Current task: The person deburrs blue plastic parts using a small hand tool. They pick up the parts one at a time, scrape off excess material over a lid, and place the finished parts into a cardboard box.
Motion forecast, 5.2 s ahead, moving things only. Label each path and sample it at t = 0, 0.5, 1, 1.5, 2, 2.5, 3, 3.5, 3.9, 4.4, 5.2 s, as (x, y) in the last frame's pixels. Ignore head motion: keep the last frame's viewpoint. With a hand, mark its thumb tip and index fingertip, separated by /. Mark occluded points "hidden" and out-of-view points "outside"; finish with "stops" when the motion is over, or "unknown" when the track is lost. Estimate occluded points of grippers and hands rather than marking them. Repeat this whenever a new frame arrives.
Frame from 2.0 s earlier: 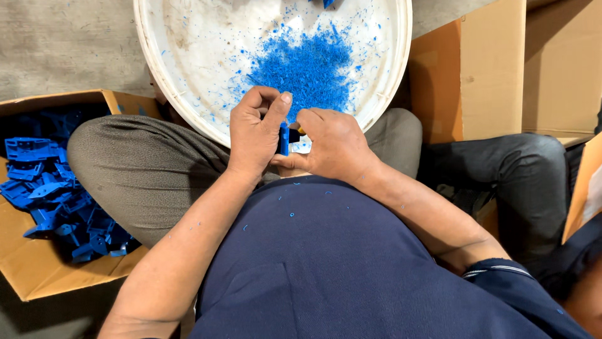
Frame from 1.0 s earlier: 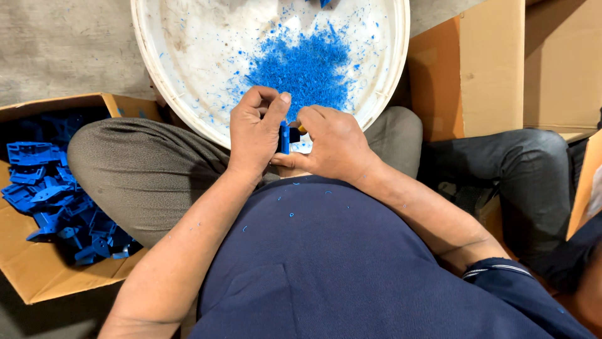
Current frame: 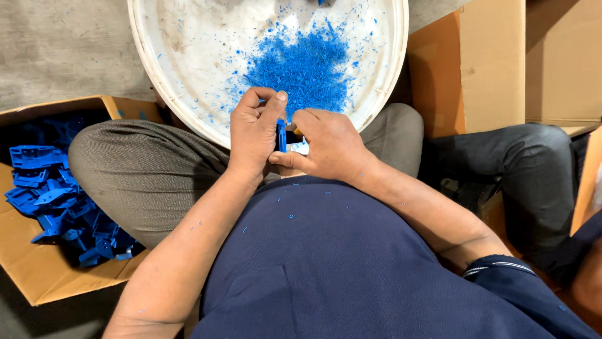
blue plastic part: (281, 136) (281, 135) (283, 134) (282, 131) (284, 132) (279, 124) (283, 128) (286, 131) (286, 133) (286, 134) (281, 106)
yellow-handled deburring knife: (296, 129) (297, 131) (298, 139) (298, 137) (299, 142) (314, 117) (305, 113) (301, 124) (303, 120) (301, 131) (306, 121)
left hand: (282, 96)/(279, 101) (282, 95)/(279, 100) (281, 94)/(278, 99) (280, 93)/(277, 100) (282, 93)/(277, 100) (264, 89)/(272, 99) (272, 96)/(272, 114) (279, 96)/(277, 119) (281, 98)/(277, 124) (285, 99)/(281, 123) (283, 118)/(276, 118)
right hand: (273, 162)/(299, 134) (274, 161)/(300, 137) (274, 159)/(302, 146) (273, 159)/(305, 143) (275, 158)/(306, 147) (292, 123)/(305, 127) (281, 153)/(302, 119) (278, 165)/(303, 127) (279, 164)/(305, 125) (279, 159)/(308, 136) (282, 134)/(308, 129)

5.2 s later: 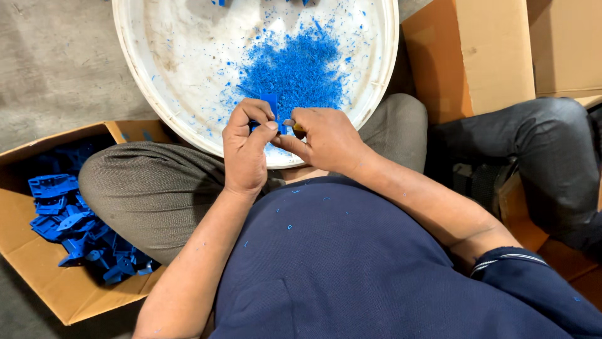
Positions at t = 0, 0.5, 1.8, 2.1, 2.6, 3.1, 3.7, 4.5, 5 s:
blue plastic part: (269, 115) (271, 115) (273, 138) (274, 137) (263, 127) (274, 132) (275, 137) (272, 131) (271, 129)
yellow-handled deburring knife: (297, 126) (291, 133) (288, 142) (291, 138) (296, 114) (294, 124) (292, 128) (292, 139) (294, 134)
left hand: (273, 127)/(266, 127) (272, 117)/(266, 121) (264, 102)/(261, 124) (266, 101)/(263, 125) (266, 105)/(263, 114) (266, 102)/(267, 121) (267, 101)/(269, 123) (260, 98)/(262, 120) (264, 99)/(262, 117)
right hand: (274, 142)/(301, 133) (277, 142)/(303, 142) (282, 144)/(284, 137) (283, 144)/(285, 133) (299, 115)/(291, 109) (275, 162)/(290, 125) (275, 175)/(292, 131) (272, 165)/(297, 139) (273, 163)/(298, 135)

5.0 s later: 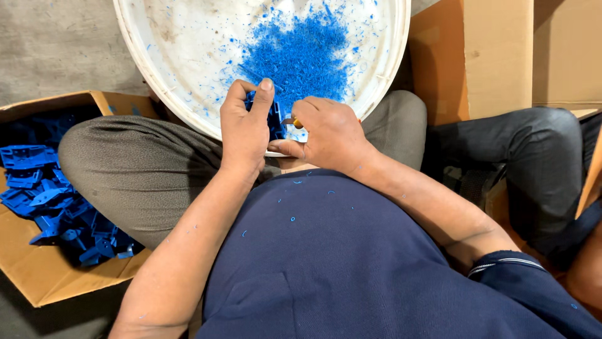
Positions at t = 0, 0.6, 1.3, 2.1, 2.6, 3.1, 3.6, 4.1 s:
blue plastic part: (274, 116) (275, 116) (275, 119) (273, 108) (271, 92) (286, 103) (283, 113) (276, 122)
yellow-handled deburring knife: (297, 123) (297, 131) (300, 128) (299, 115) (307, 111) (316, 108) (324, 104) hidden
left hand: (269, 83)/(265, 102) (271, 85)/(265, 104) (270, 84)/(266, 104) (249, 81)/(254, 96) (256, 74)/(259, 78) (269, 69)/(272, 79) (273, 79)/(274, 89) (265, 92)/(265, 101)
right hand: (274, 151)/(301, 124) (274, 152)/(304, 133) (273, 152)/(303, 130) (278, 131)/(300, 128) (281, 115)/(304, 122) (318, 85)/(308, 85) (319, 101)/(316, 107) (309, 79)/(317, 81)

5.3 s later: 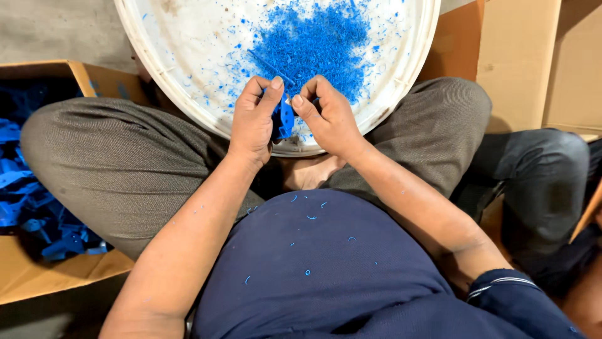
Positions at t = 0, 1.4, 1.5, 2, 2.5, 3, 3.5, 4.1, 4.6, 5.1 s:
blue plastic part: (284, 117) (283, 113) (284, 112) (285, 113) (286, 113) (287, 119) (284, 115) (281, 110) (281, 107) (281, 103)
yellow-handled deburring knife: (299, 102) (301, 118) (301, 118) (301, 118) (302, 129) (304, 139) (283, 122) (302, 121) (303, 126) (315, 107)
right hand: (297, 101)/(306, 103) (278, 139)/(299, 120) (279, 138)/(299, 119) (279, 138)/(298, 119) (275, 147)/(301, 136) (275, 149)/(300, 140) (274, 141)/(280, 123) (279, 138)/(304, 128) (283, 132)/(307, 133) (294, 124)/(303, 110)

